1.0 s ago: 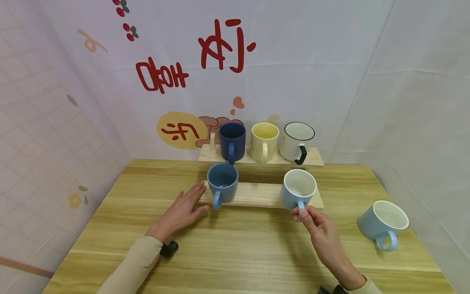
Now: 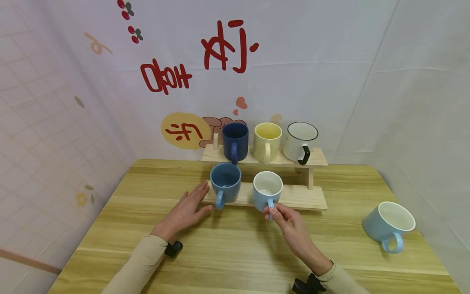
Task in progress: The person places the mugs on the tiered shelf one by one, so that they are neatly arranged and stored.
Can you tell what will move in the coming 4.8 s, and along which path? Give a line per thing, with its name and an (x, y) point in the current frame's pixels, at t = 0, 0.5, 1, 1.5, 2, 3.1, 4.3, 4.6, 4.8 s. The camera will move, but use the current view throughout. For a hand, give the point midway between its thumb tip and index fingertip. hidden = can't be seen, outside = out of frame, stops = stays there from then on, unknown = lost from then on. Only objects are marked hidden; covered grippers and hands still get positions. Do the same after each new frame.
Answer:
small light blue mug: (267, 191) (261, 186) (259, 183) stops
right hand: (267, 212) (260, 206) (258, 201) (258, 199) (262, 203) (344, 213) (407, 244) (396, 244) (400, 244)

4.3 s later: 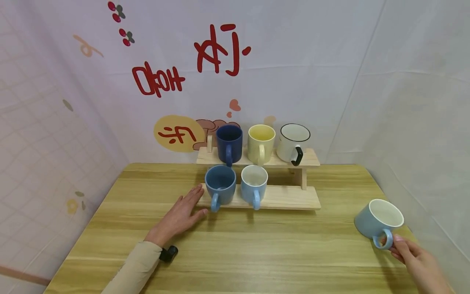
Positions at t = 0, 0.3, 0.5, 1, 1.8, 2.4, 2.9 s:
large light blue mug: (379, 220) (379, 219) (379, 219) (382, 213) (355, 199) (319, 194) (297, 191)
right hand: (397, 240) (386, 240) (390, 240) (395, 234) (368, 224) (328, 216) (303, 209)

